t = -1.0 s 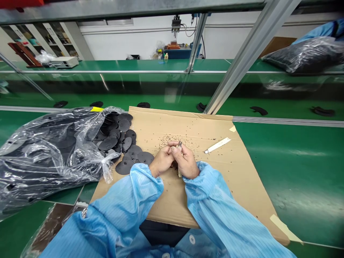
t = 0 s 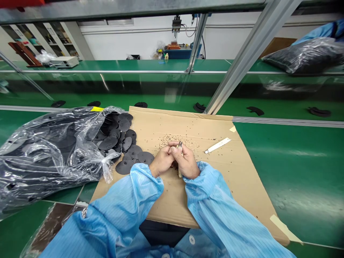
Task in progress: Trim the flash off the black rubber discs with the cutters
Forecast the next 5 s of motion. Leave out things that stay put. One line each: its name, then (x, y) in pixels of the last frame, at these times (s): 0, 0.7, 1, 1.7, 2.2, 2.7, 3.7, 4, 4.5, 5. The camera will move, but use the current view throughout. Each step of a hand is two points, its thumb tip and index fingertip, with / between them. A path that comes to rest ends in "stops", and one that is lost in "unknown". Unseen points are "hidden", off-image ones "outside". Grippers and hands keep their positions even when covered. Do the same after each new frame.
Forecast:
cream-handled cutters: (180, 150) (179, 151) (179, 151) (180, 151) (180, 152) (189, 124) (193, 97) (190, 133) (187, 146) (182, 147)
curved black ribbed piece: (199, 108) (199, 108) (199, 108) (199, 108) (199, 108) (199, 108) (185, 95) (168, 127) (165, 141) (169, 142)
left hand: (183, 148)/(176, 157) (182, 148)/(177, 157) (182, 148)/(176, 157) (182, 148)/(177, 157) (179, 145)/(177, 149) (162, 138)/(171, 137) (171, 139)/(176, 142) (167, 136)/(169, 137) (164, 135)/(163, 135) (165, 135)/(163, 136)
right hand: (172, 148)/(169, 144) (172, 148)/(169, 144) (172, 148)/(169, 145) (172, 148)/(169, 144) (172, 151)/(169, 139) (179, 126)/(178, 124) (191, 102)/(192, 98) (179, 133)/(181, 129) (180, 147)/(181, 140) (178, 150)/(179, 142)

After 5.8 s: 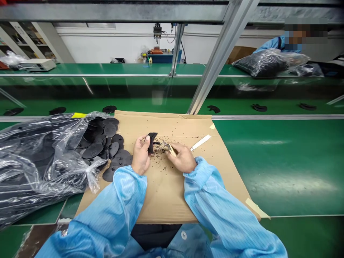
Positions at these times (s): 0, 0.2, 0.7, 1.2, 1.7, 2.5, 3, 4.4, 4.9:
cream-handled cutters: (170, 149) (170, 147) (170, 148) (165, 153) (164, 155) (169, 150) (174, 148) (123, 153) (124, 154)
left hand: (151, 136)/(148, 137) (154, 139)/(150, 138) (153, 138)/(150, 137) (153, 139)/(153, 138) (155, 140)/(156, 140) (154, 139)/(153, 138) (156, 142)/(152, 140) unknown
right hand: (168, 152)/(163, 148) (168, 150)/(165, 144) (167, 151)/(164, 144) (163, 156)/(159, 149) (162, 159)/(158, 151) (164, 155)/(161, 152) (172, 146)/(166, 146) (130, 161)/(127, 154) (132, 164)/(128, 155)

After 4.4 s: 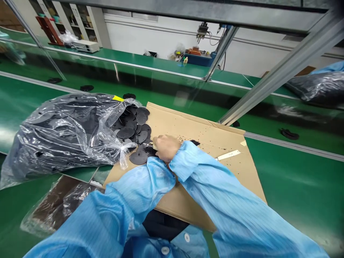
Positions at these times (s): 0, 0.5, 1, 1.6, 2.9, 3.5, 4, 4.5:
cream-handled cutters: (153, 143) (153, 144) (187, 137) (201, 150) (208, 151) (209, 152) (208, 154) (205, 156)
curved black ribbed piece: hidden hidden hidden (188, 139) (187, 144) (188, 147) (187, 145) (194, 148)
black oval rubber disc: (150, 151) (152, 152) (179, 134) (188, 146) (191, 148) (192, 151) (187, 145) (193, 146)
right hand: (159, 152)/(156, 145) (159, 155)/(155, 146) (180, 137)/(177, 131) (191, 151)/(194, 141) (198, 146)/(200, 150) (198, 150)/(202, 147) (197, 150)/(196, 146) (196, 152)/(197, 149)

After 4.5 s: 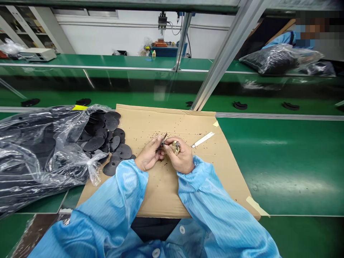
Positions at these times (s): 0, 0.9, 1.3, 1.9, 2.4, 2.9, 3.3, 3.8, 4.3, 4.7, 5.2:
cream-handled cutters: (175, 147) (178, 141) (176, 130) (152, 99) (175, 101) (174, 93) (181, 135) (174, 141) stops
curved black ribbed piece: (161, 143) (153, 140) (144, 135) (139, 97) (142, 100) stops
curved black ribbed piece: (189, 104) (189, 104) (189, 104) (189, 104) (178, 90) (167, 78) (155, 135) (158, 134) (159, 135) (159, 132) (157, 128)
black oval rubber disc: (163, 140) (163, 141) (153, 136) (142, 97) (145, 100) stops
left hand: (161, 136)/(165, 142) (163, 139)/(157, 134) (159, 135)/(154, 133) (157, 134)/(154, 134) (160, 137)/(157, 137) (160, 136)/(157, 136) (162, 136)/(160, 133) (158, 135)/(154, 135) (158, 136)/(154, 134) (158, 134)/(153, 132) (156, 134)/(152, 131)
right hand: (166, 145)/(166, 143) (167, 141)/(170, 137) (164, 134)/(168, 132) (154, 104)/(152, 100) (174, 106)/(177, 104) (171, 99)/(170, 94) (172, 135)/(172, 130) (171, 141)/(169, 138) (174, 143)/(170, 142) (172, 142)/(169, 142) (171, 143)/(168, 140)

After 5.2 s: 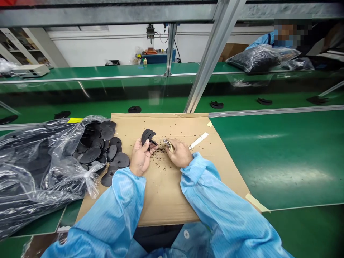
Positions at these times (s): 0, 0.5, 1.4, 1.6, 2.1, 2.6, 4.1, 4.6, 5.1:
cream-handled cutters: (169, 145) (165, 147) (159, 154) (160, 155) (160, 155) (160, 156) (124, 155) (112, 161) (145, 137)
curved black ribbed piece: (148, 137) (149, 138) (151, 149) (151, 150) (152, 151) (152, 150) hidden hidden (149, 150)
black oval rubber disc: (121, 160) (121, 160) (121, 160) (121, 160) (121, 160) (121, 160) (121, 160) (117, 166) (138, 141)
left hand: (151, 140)/(147, 138) (150, 140)/(147, 138) (154, 141)/(154, 141) stops
right hand: (167, 147)/(164, 145) (165, 150)/(161, 146) (160, 157)/(156, 155) (162, 157)/(157, 156) (164, 158)/(159, 159) (162, 158)/(157, 158) (128, 156)/(122, 155) (118, 162)/(116, 162) (136, 138)/(134, 137)

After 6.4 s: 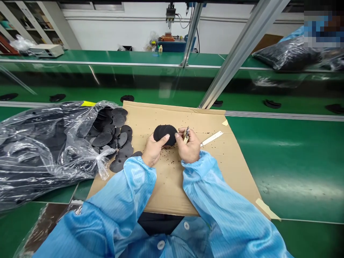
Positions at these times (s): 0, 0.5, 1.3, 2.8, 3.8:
cream-handled cutters: (186, 135) (184, 136) (183, 136) (180, 119) (190, 139)
curved black ribbed piece: (159, 134) (161, 135) (161, 133) (153, 125) (153, 97)
black oval rubber disc: (168, 135) (170, 137) (167, 135) (162, 123) (157, 98)
left hand: (170, 135)/(167, 129) (171, 137)/(169, 132) (168, 134)/(165, 130) (159, 126)/(157, 127) (172, 135)/(170, 134)
right hand: (177, 134)/(179, 131) (170, 138)/(175, 132) (170, 138)/(173, 131) (170, 121)/(173, 122) (181, 133)/(183, 131)

